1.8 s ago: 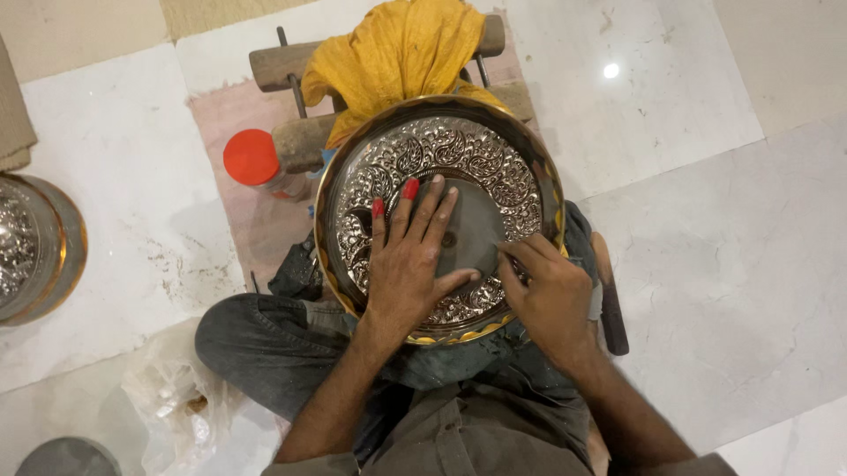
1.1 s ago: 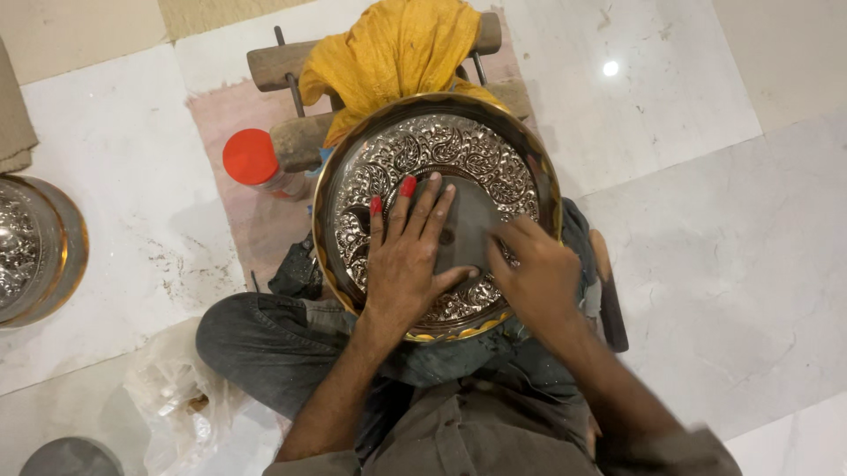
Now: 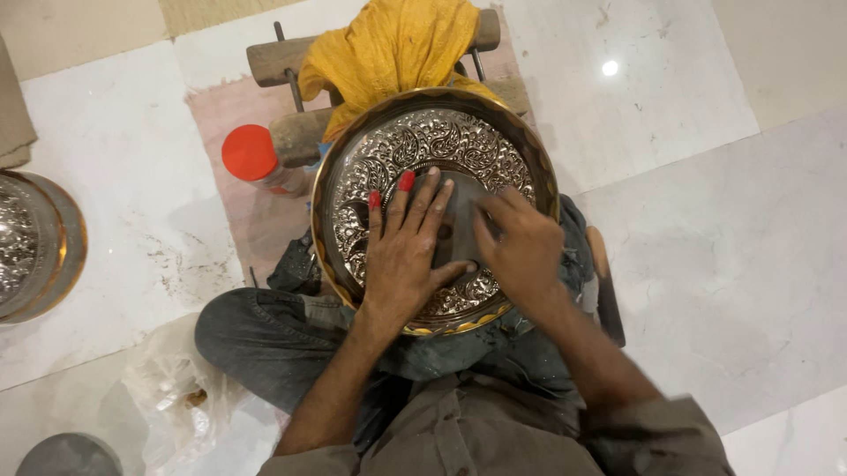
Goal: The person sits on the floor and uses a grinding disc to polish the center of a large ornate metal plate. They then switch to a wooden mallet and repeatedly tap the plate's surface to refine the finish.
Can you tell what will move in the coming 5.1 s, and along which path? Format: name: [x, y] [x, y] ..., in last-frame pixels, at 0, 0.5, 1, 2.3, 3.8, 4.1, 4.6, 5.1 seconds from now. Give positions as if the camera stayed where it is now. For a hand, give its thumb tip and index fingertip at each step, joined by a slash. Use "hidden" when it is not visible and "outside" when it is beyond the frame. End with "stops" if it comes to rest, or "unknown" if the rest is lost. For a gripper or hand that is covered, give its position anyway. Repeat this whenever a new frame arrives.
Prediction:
small thin metal chisel: [491, 223] [515, 260] [497, 232] [499, 232] [495, 227] [485, 211] [507, 247] [508, 253]
right hand: [481, 219]/[483, 209] [492, 237]/[494, 225] [484, 222]/[486, 210] [482, 222]/[484, 212] [479, 217]/[480, 206] [480, 219]/[483, 208] [488, 232]/[489, 220] [485, 230]/[486, 215]

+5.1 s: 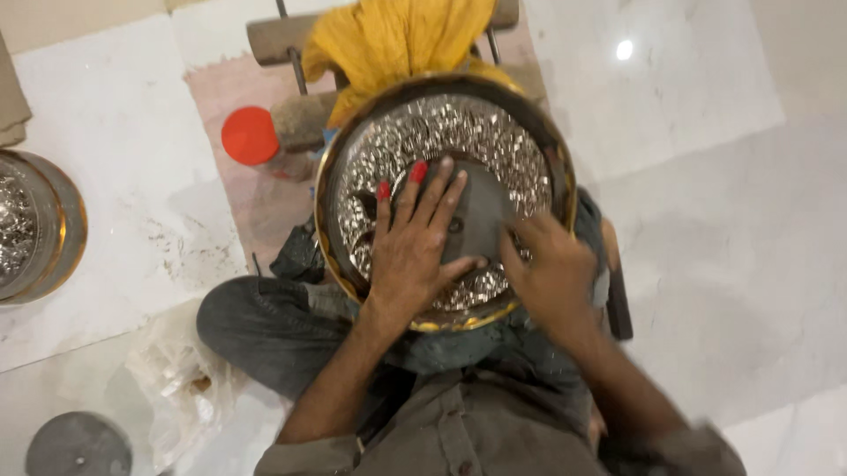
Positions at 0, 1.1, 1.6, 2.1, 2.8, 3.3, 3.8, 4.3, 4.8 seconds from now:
flat grey disc with center hole: [455, 225] [457, 224] [457, 226] [457, 227] [497, 247] [654, 135] [544, 123] stops
small thin metal chisel: [519, 246] [526, 254] [554, 269] [510, 263] [567, 246] [707, 166] [594, 132] [621, 238] [576, 247]
left hand: [481, 270]/[461, 174] [480, 270]/[460, 173] [480, 269]/[455, 169] [454, 223]/[409, 179] [445, 209]/[449, 199] [266, 251]/[247, 233] [281, 308]/[259, 298] [302, 184]/[304, 185] [335, 148]/[319, 161]
right hand: [496, 222]/[498, 206] [502, 231]/[504, 218] [538, 261]/[537, 244] [494, 267]/[514, 235] [545, 251]/[547, 251] [694, 147]/[681, 158] [567, 106]/[569, 125] [607, 228]/[592, 244] [555, 237]/[558, 237]

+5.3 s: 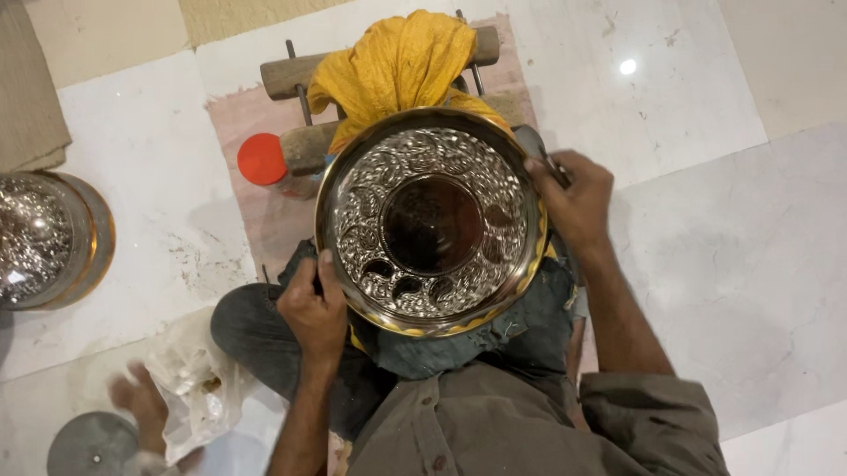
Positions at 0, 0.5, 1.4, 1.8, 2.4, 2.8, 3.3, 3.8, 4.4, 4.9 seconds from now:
small thin metal chisel: [557, 172] [553, 157] [510, 284] [445, 284] [374, 251] [402, 238] [449, 235] [479, 250] [493, 258] [495, 262]
flat wooden mallet stick with dark handle: [600, 294] [600, 294] [600, 294] [600, 294] [605, 287] [637, 257] [545, 270] [559, 272] [580, 294] [586, 292]
left hand: [324, 254]/[322, 283] [348, 292]/[351, 302] [458, 318]/[471, 290] [432, 303]/[441, 289] [385, 264]/[393, 247] [412, 254]/[413, 231] [450, 262]/[454, 235] [468, 271]/[493, 243] [471, 269]/[500, 248] [468, 269]/[499, 254]
right hand: [533, 163]/[539, 166] [524, 150]/[534, 137] [514, 299]/[513, 257] [569, 287]/[560, 294] [587, 282]/[606, 280] [610, 285]/[601, 268] [567, 310]/[576, 268] [575, 320]/[586, 275] [575, 340]/[593, 298] [570, 337]/[597, 295]

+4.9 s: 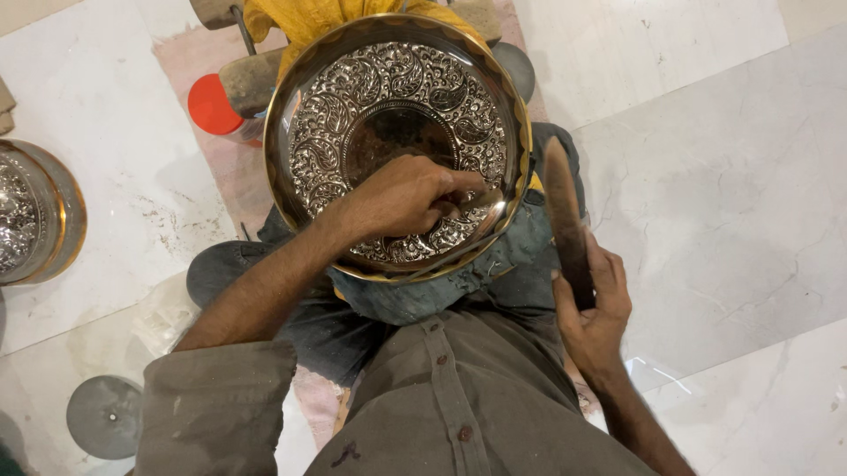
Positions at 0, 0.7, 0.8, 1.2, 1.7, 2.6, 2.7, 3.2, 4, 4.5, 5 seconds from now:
small thin metal chisel: [479, 201] [477, 198] [479, 198] [473, 196] [471, 193] [456, 193] [456, 192] [451, 195] [440, 198] stops
flat wooden mallet stick with dark handle: [566, 222] [539, 221] [559, 217] [536, 212] [553, 196] [532, 179] [542, 179] [526, 165] [486, 177] [492, 155] [471, 166]
left hand: [452, 210]/[483, 192] [453, 212]/[480, 188] [454, 212]/[482, 186] [446, 209]/[474, 191] [447, 213]/[472, 186] [446, 215]/[459, 181] [444, 213]/[457, 181] [438, 217]/[448, 183] [430, 217]/[443, 185] [430, 219]/[439, 183] [420, 226]/[430, 186]
right hand: [560, 274]/[588, 228] [560, 272]/[567, 225] [570, 263]/[586, 219] [571, 264]/[574, 217] [576, 249]/[585, 198] [572, 229]/[570, 173] [564, 232]/[566, 173] [560, 215]/[559, 160] [553, 217]/[523, 174] [555, 198]/[539, 148] [542, 204]/[515, 158]

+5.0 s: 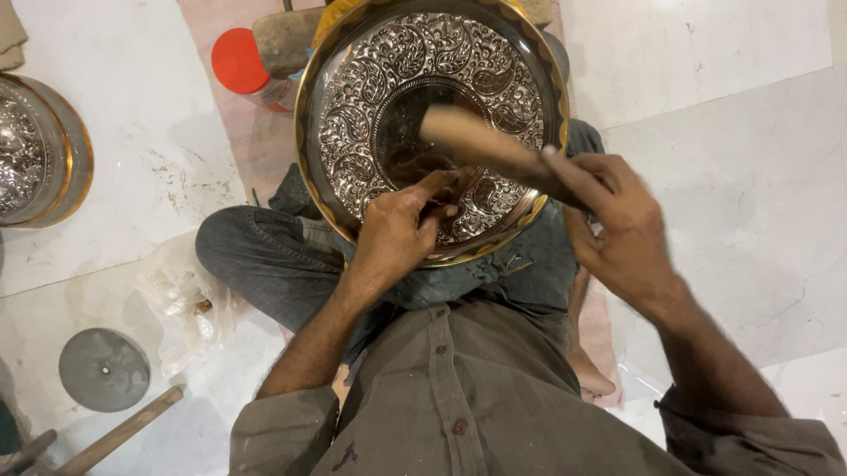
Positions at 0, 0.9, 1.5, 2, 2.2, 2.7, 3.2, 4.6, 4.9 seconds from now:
small thin metal chisel: [461, 185] [450, 168] [489, 173] [476, 171] [467, 168] [474, 170] [479, 178] [475, 173] [464, 173]
flat wooden mallet stick with dark handle: [510, 155] [524, 167] [538, 153] [536, 139] [528, 123] [533, 149] [571, 153] [546, 137] [511, 147]
left hand: [437, 211]/[453, 172] [454, 191]/[455, 150] [475, 194]/[497, 157] [467, 190]/[479, 154] [461, 190]/[468, 151] [467, 191]/[480, 154] [471, 200]/[493, 164] [468, 193]/[480, 156] [463, 191]/[465, 155]
right hand: [567, 203]/[548, 152] [584, 206]/[564, 164] [596, 214]/[580, 155] [587, 202]/[580, 139] [587, 185]/[578, 123] [589, 206]/[573, 151] [595, 217]/[611, 161] [581, 203]/[586, 140] [572, 194]/[546, 145]

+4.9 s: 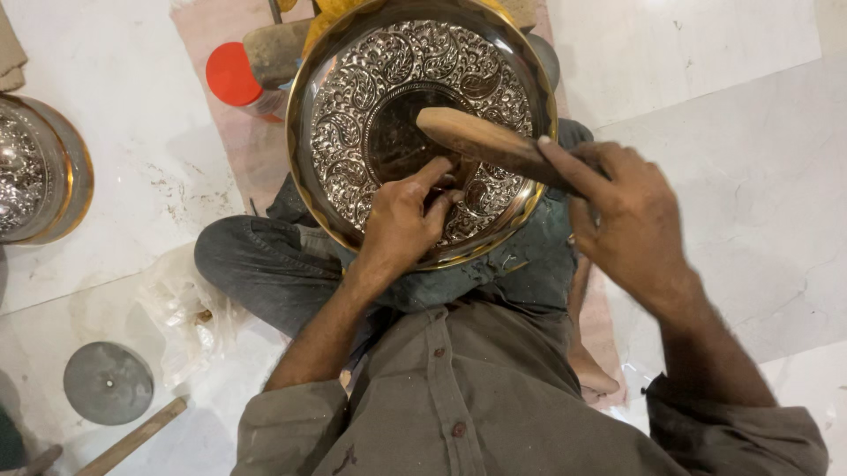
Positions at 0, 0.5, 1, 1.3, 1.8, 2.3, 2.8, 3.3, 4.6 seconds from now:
small thin metal chisel: [458, 176] [447, 177] [444, 182] [436, 185] [454, 173] [469, 178] [460, 176] [451, 175] [460, 180]
flat wooden mallet stick with dark handle: [503, 148] [485, 141] [480, 128] [479, 153] [506, 157] [521, 144] [510, 136] [515, 136] [518, 155]
left hand: [457, 193]/[458, 158] [453, 203]/[443, 166] [450, 201]/[444, 169] [447, 198]/[431, 167] [454, 194]/[460, 157] [461, 202]/[472, 164] [449, 197]/[459, 160] stops
right hand: [565, 193]/[537, 145] [559, 174]/[527, 134] [556, 178]/[538, 125] [551, 181]/[516, 147] [582, 194]/[548, 152] [571, 205]/[566, 149] [572, 194]/[559, 135] [568, 194]/[558, 127] [580, 208]/[553, 149]

